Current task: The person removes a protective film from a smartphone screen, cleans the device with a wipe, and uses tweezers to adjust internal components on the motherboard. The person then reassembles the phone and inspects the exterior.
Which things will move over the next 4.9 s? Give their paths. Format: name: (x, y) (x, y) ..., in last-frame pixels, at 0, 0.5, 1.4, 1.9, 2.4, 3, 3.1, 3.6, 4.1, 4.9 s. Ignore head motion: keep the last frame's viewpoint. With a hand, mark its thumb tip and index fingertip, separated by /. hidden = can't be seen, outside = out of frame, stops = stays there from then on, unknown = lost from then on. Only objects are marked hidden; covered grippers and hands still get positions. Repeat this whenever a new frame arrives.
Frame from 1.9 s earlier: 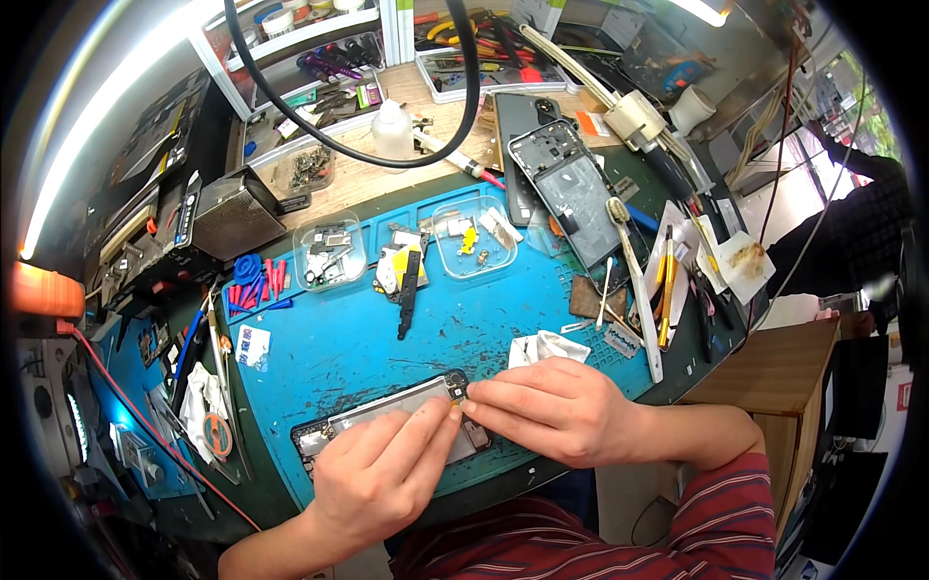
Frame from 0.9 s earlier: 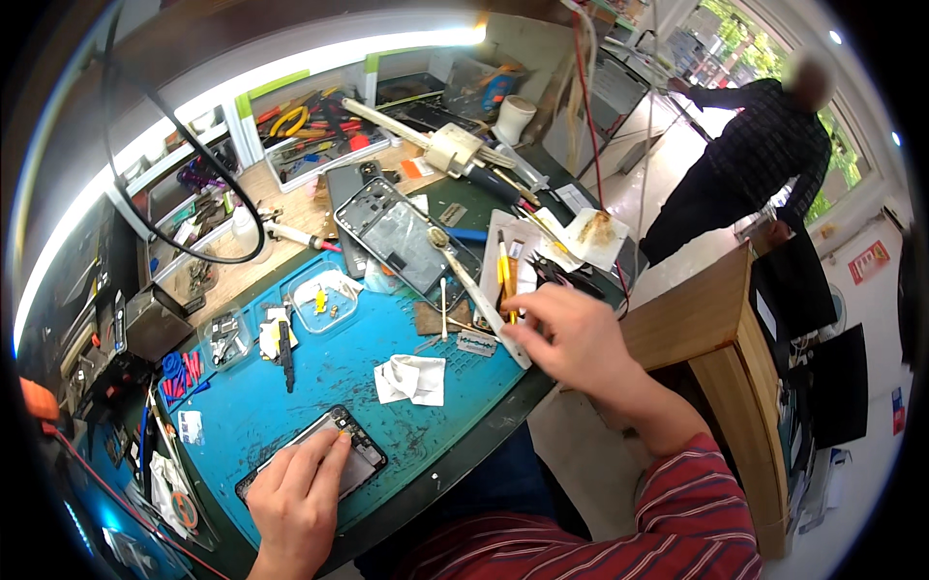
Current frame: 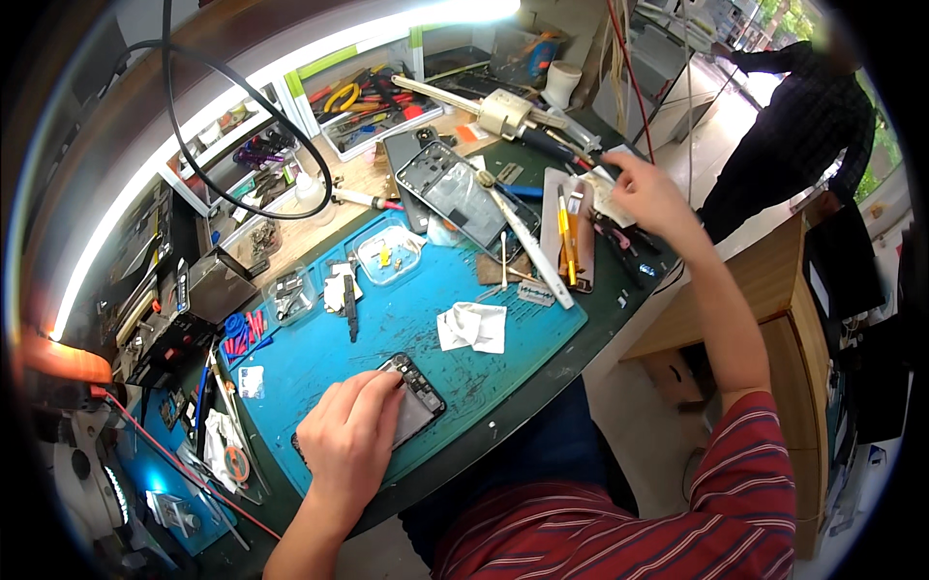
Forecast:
metal tweezers with yellow label: hidden (532, 280) (480, 373) (479, 381) (445, 349) (447, 334) (445, 333) (446, 335) (451, 339) (456, 339)
flex cable with orange end: (399, 377) (399, 378) (380, 400) (383, 403) (407, 389) stops
left hand: (392, 394)/(390, 381) (392, 397)/(395, 378) (372, 409)/(371, 393) (381, 412)/(376, 392) (389, 413)/(399, 387) (394, 421)/(403, 388) (395, 421)/(403, 389) (394, 423)/(403, 390) (394, 425)/(401, 392) (391, 422)/(395, 391)
right hand: (620, 186)/(607, 166) (556, 288)/(529, 271) (444, 385)/(456, 366) (447, 387)/(449, 368) (460, 375)/(428, 343) (464, 400)/(431, 376) (465, 401)/(431, 377) (464, 404)/(430, 379) (464, 409)/(436, 397) (458, 412)/(433, 400)

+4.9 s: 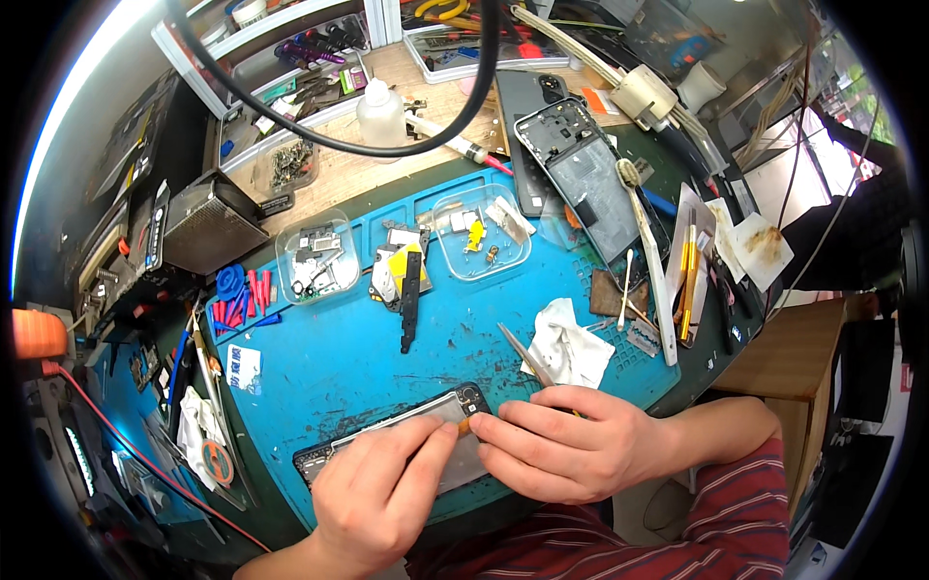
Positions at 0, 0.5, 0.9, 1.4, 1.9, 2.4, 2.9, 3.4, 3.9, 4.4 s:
metal tweezers with yellow label: (537, 368) (540, 368) (539, 367) (532, 360) (525, 355) (547, 337) stops
left hand: (428, 453)/(448, 427) (431, 458)/(438, 420) (435, 456)/(446, 423) (448, 460)/(449, 414) (448, 428)/(455, 420) (439, 429)/(452, 419) (437, 439)/(454, 417) (434, 452)/(455, 420) stops
right hand: (517, 458)/(493, 443) (510, 456)/(496, 433) (510, 452)/(499, 430) (523, 436)/(500, 423) (510, 418)/(499, 404) (517, 419)/(502, 409) (524, 436)/(500, 414) (522, 438)/(493, 420) (517, 443)/(500, 420) (522, 437)/(496, 412)

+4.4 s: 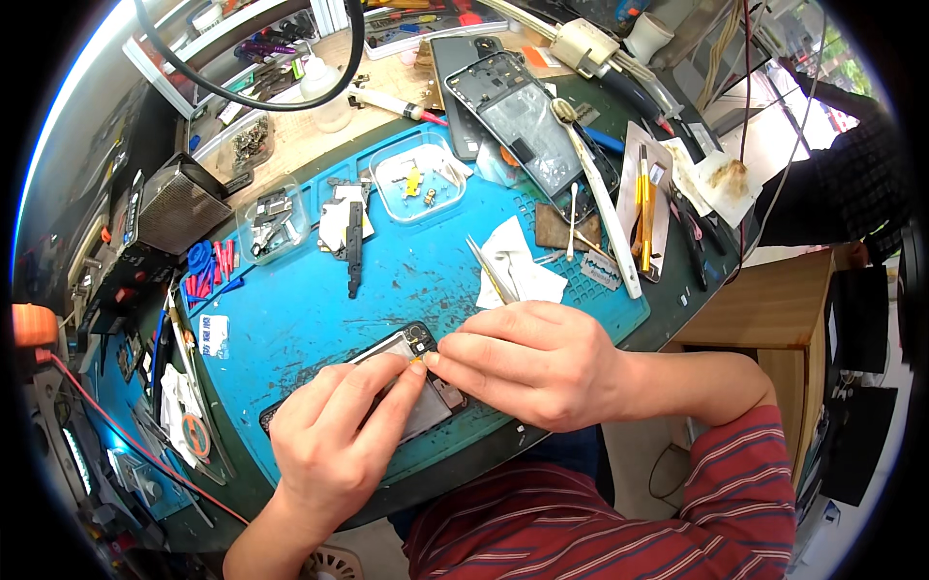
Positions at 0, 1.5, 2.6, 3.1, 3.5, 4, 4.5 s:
metal tweezers with yellow label: (496, 281) (497, 280) (604, 245) (641, 312) (544, 335) (537, 349) (534, 356)
crumpled white wipe: (517, 268) (517, 268) (550, 269) (564, 219) stops
right hand: (484, 384)/(450, 356) (485, 382)/(446, 353) (596, 246)/(549, 210) (575, 302)/(539, 271) (474, 373)/(446, 343) (469, 380)/(451, 366) (468, 381)/(449, 368)

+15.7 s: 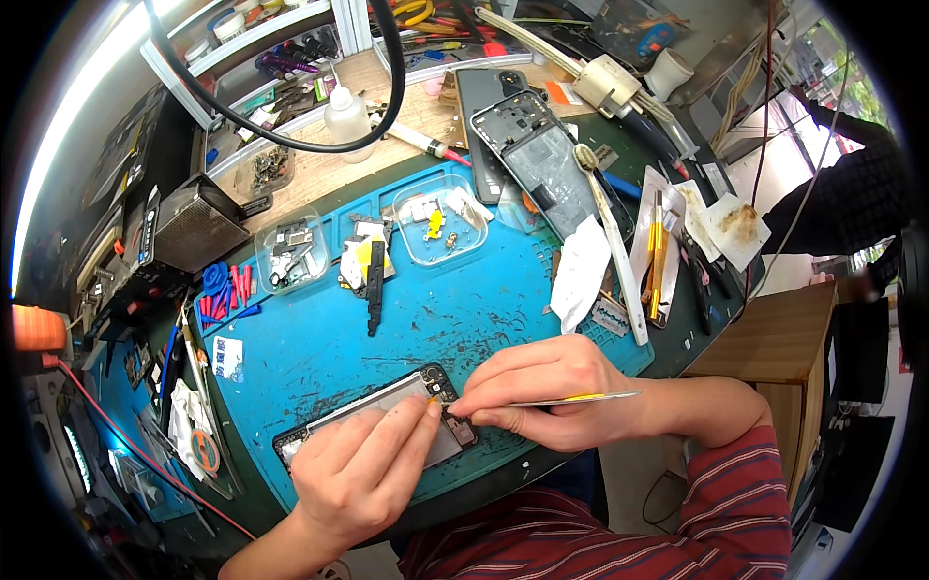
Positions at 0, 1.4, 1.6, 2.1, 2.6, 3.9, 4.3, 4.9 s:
metal tweezers with yellow label: hidden (540, 392) (540, 380) (565, 409) (506, 439) stops
flex cable with orange end: (437, 400) (429, 401) (422, 398) (425, 390) (431, 395) hidden hidden (426, 385)
left hand: (412, 438)/(427, 408) (404, 424)/(414, 391) (400, 455)/(400, 405) (418, 472)/(410, 398) (423, 476)/(410, 404) (429, 478)/(417, 409) (445, 470)/(427, 401) (477, 438)/(415, 391)

